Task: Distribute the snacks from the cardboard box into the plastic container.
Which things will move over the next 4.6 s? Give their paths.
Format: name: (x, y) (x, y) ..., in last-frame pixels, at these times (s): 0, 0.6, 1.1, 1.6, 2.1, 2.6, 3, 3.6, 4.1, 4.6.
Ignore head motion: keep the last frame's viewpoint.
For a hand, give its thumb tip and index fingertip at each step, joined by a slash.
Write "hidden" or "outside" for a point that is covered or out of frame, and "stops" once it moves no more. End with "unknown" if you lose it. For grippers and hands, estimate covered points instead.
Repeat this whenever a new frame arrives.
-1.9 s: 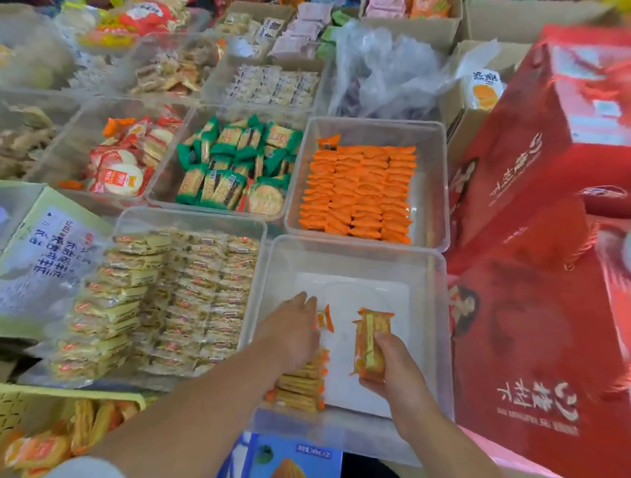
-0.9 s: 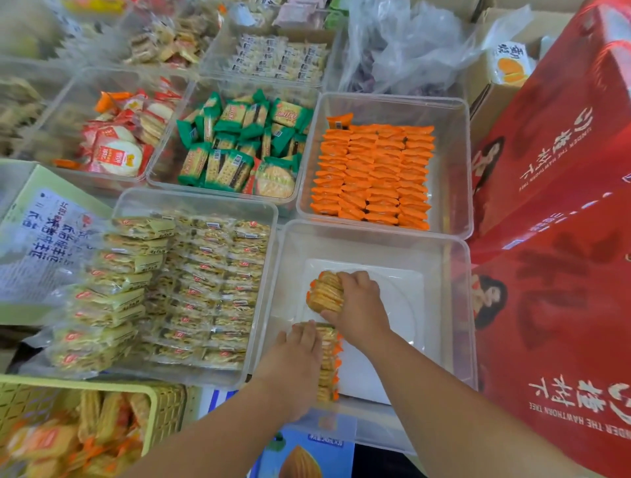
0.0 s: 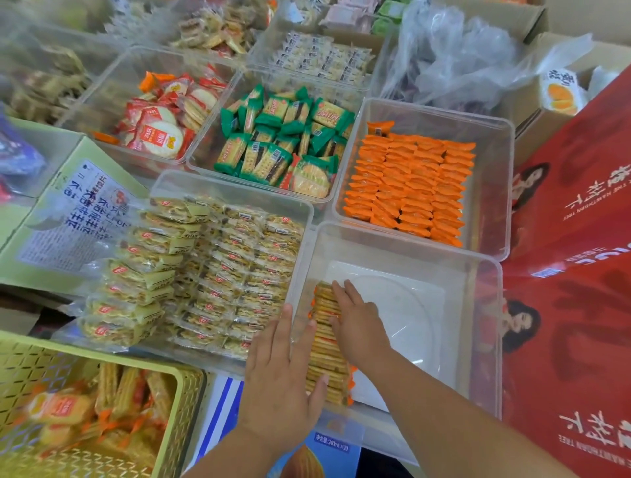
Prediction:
bunch of orange-ended cracker packets: (326, 301) (329, 302) (341, 307) stops
bunch of orange-ended cracker packets: hidden hidden hidden hidden hidden (100, 384) (121, 376) (28, 419) outside outside
left hand: (323, 371)/(309, 322) (320, 381)/(305, 336) (133, 433)/(123, 405) (86, 426)/(80, 383) (77, 419)/(99, 374) (120, 376)/(104, 375) (137, 387)/(114, 360) (49, 430)/(43, 412) outside/(140, 452) outside/(230, 413)
right hand: (332, 314)/(336, 280) (329, 320)/(335, 282) (186, 420)/(200, 371) outside/(134, 433) outside/(139, 435) outside/(135, 436) outside/(135, 436) outside/(123, 408) (168, 459)/(156, 452) (278, 446)/(230, 458)

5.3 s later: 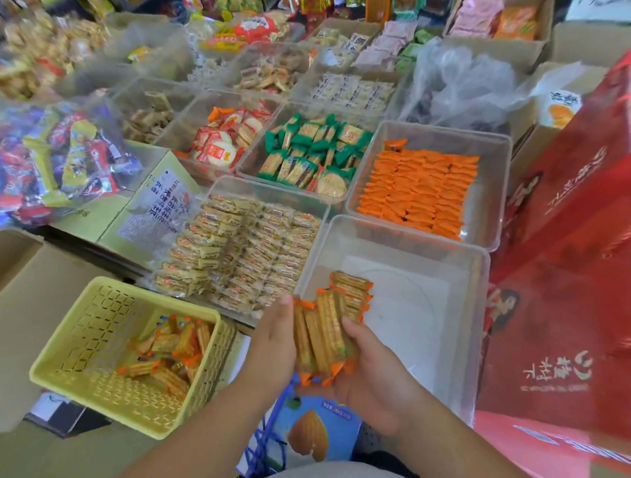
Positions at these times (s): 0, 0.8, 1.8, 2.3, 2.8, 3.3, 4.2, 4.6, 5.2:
bunch of orange-ended cracker packets: (321, 337) (383, 265) (374, 267) (375, 268) (357, 262) stops
left hand: (284, 285)/(313, 298) (364, 309)/(355, 269) (330, 323)/(325, 278) (329, 322)/(317, 271) (329, 319)/(319, 274) (328, 320)/(319, 275) (325, 319)/(320, 274) (311, 322)/(305, 287) (154, 358)/(155, 318)
right hand: (335, 316)/(301, 320) (372, 280)/(392, 260) (373, 274)/(393, 256) (382, 265)/(392, 268) (361, 261)/(373, 259) (335, 290)/(351, 262) (339, 307)/(341, 298) (326, 313)/(337, 299) (181, 373)/(196, 341)

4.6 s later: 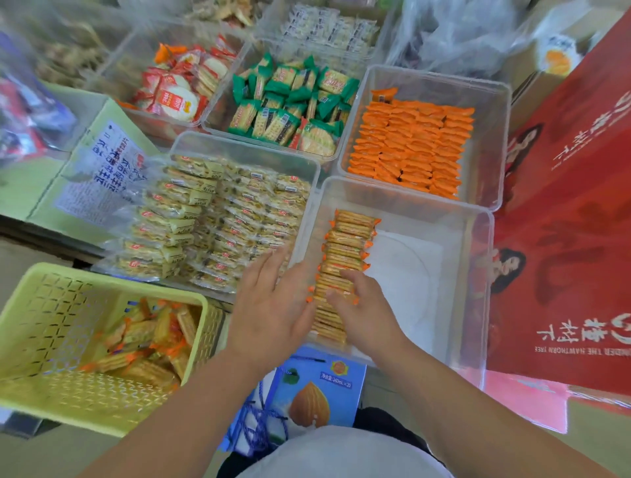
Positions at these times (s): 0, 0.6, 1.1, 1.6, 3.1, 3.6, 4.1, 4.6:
bunch of orange-ended cracker packets: hidden (120, 336) (144, 337) (151, 333) (134, 333) (91, 347) (140, 326) (148, 321)
left hand: (312, 299)/(303, 261) (125, 356)/(119, 308) (125, 381)/(155, 319) (140, 359)/(161, 320) (121, 345)/(147, 314) (90, 351)/(111, 328) (135, 347)/(143, 307) (151, 334)/(150, 322)
right hand: (327, 289)/(335, 271) (165, 373)/(177, 334) (155, 381)/(167, 338) (158, 378)/(169, 333) (154, 381)/(172, 333) (109, 381)/(127, 321) (165, 374)/(176, 339) (171, 382)/(190, 331)

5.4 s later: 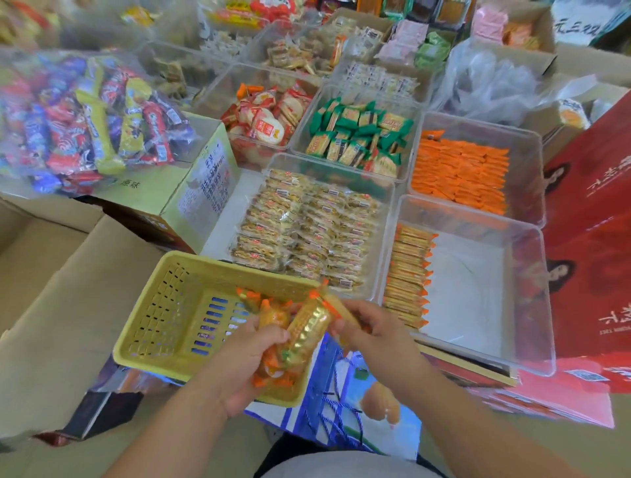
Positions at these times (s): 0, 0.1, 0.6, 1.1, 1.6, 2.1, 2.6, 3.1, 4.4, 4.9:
bunch of orange-ended cracker packets: (294, 335) (312, 332) (427, 345) (454, 325) (466, 295) (443, 328) (441, 331) (431, 328) (448, 326) (448, 326)
left hand: (290, 344)/(297, 322) (311, 342)/(318, 320) (452, 331)/(419, 310) (419, 278)/(440, 295) (448, 283)/(411, 281) (421, 320)/(379, 281) (413, 328)/(375, 293) (415, 332)/(376, 292) (260, 361)/(254, 313) (272, 377)/(279, 331)
right hand: (336, 318)/(328, 307) (371, 309)/(362, 302) (433, 325)/(413, 316) (458, 314)/(430, 309) (472, 281)/(447, 275) (443, 340)/(443, 317) (447, 339)/(439, 308) (437, 334)/(433, 305) (309, 356)/(307, 324) (300, 362)/(288, 337)

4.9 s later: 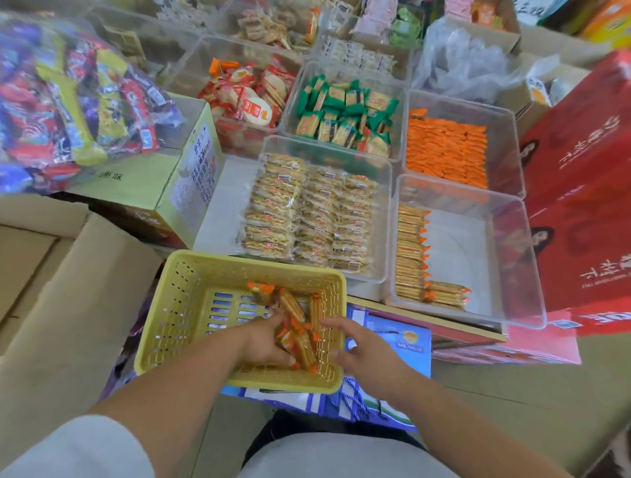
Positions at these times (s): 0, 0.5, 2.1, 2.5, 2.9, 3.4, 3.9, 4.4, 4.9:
bunch of orange-ended cracker packets: (293, 340) (297, 341) (382, 316) (459, 307) (479, 294) (479, 250) (442, 265) (439, 268) (435, 266)
left hand: (295, 365)/(291, 319) (296, 345)/(303, 325) (354, 306)/(361, 297) (432, 312)/(426, 283) unknown
right hand: (329, 347)/(317, 324) (330, 345)/(317, 321) (380, 313)/(361, 306) (456, 303)/(419, 299) (460, 295)/(446, 283) (462, 258)/(464, 253) (437, 277)/(434, 252) (434, 281)/(441, 254) (426, 279)/(433, 253)

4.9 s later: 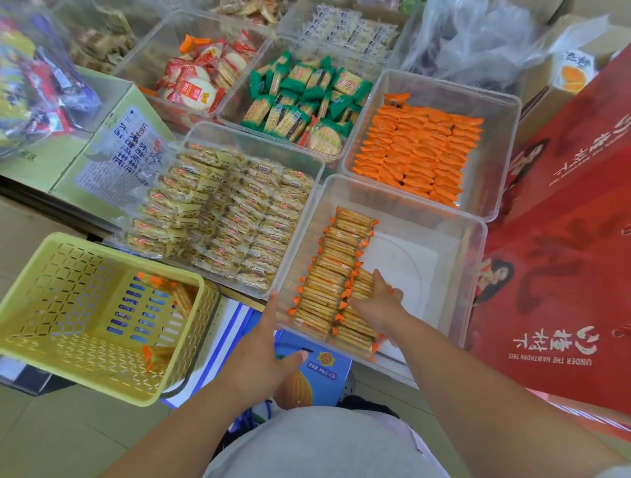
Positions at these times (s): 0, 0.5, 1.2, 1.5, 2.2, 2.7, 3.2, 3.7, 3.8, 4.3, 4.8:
bunch of orange-ended cracker packets: (362, 288) (364, 291) (350, 295) stops
bunch of orange-ended cracker packets: (176, 294) (176, 294) (176, 294) (181, 307) (201, 315) (198, 317) (203, 322) (191, 314) (190, 313) (182, 335) (137, 311)
left hand: (308, 350)/(270, 285) (284, 345)/(265, 285) (153, 299)/(145, 277) (169, 303)/(166, 287) (198, 316)/(200, 291) (214, 317)/(209, 321) (207, 340)/(207, 321) (191, 335)/(193, 326) (183, 339)/(188, 325) (170, 377)/(188, 342) (125, 344)/(145, 311)
right hand: (349, 300)/(376, 270) (345, 303)/(384, 270) (183, 330)/(203, 297) (172, 341)/(187, 286) (180, 341)/(195, 288) (183, 338)/(196, 288) (187, 345)/(193, 298) (185, 341)/(187, 291) (185, 340)/(187, 290) (187, 340)/(188, 290) (156, 315)/(204, 274)

